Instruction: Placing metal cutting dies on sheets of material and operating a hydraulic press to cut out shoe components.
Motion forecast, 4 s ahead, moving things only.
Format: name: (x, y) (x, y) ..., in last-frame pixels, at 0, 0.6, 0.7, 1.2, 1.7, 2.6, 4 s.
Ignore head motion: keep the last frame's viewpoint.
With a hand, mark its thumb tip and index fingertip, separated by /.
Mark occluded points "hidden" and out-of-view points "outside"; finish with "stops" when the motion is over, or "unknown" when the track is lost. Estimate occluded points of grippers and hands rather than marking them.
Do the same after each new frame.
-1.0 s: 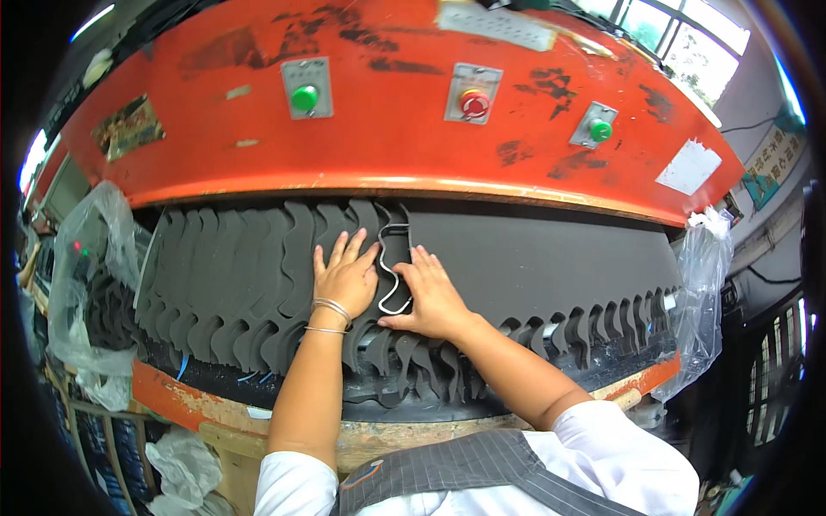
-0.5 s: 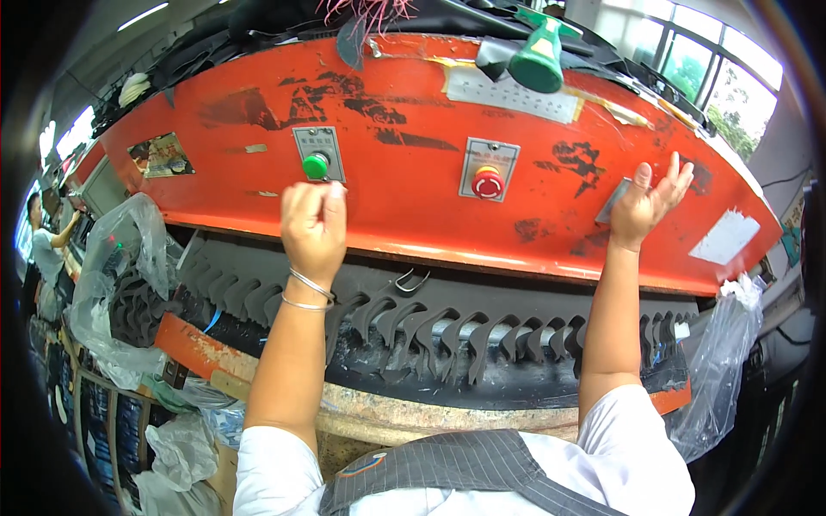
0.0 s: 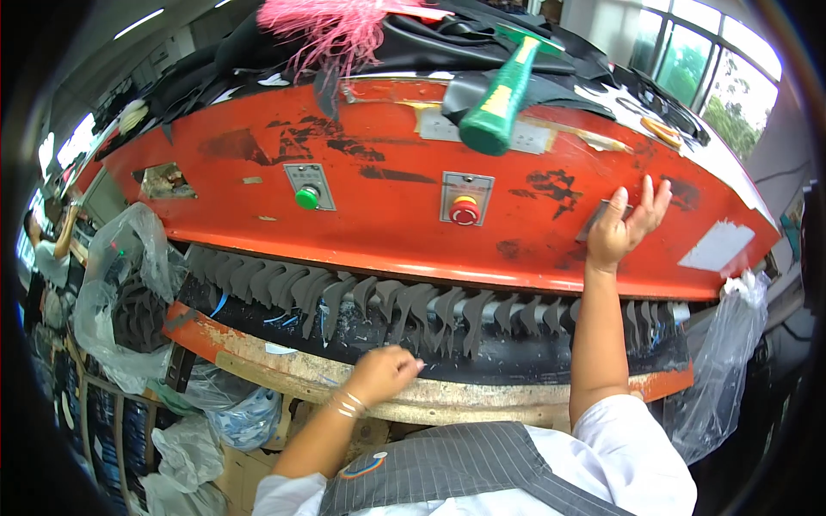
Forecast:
wavy metal cutting die: (405, 281) (405, 281) (405, 281) (405, 281) (405, 281) (444, 304) hidden
left hand: (419, 365)/(410, 369) (405, 399)/(402, 386) (406, 396)/(403, 384) (408, 385)/(398, 381) (401, 467)/(385, 459) (397, 343)/(407, 322) (344, 229)/(332, 247)
right hand: (622, 190)/(647, 176) (479, 291)/(469, 309) (467, 279)/(453, 300) (485, 316)/(491, 318) (478, 406)/(486, 403) (441, 368)/(437, 356) (624, 186)/(650, 175)

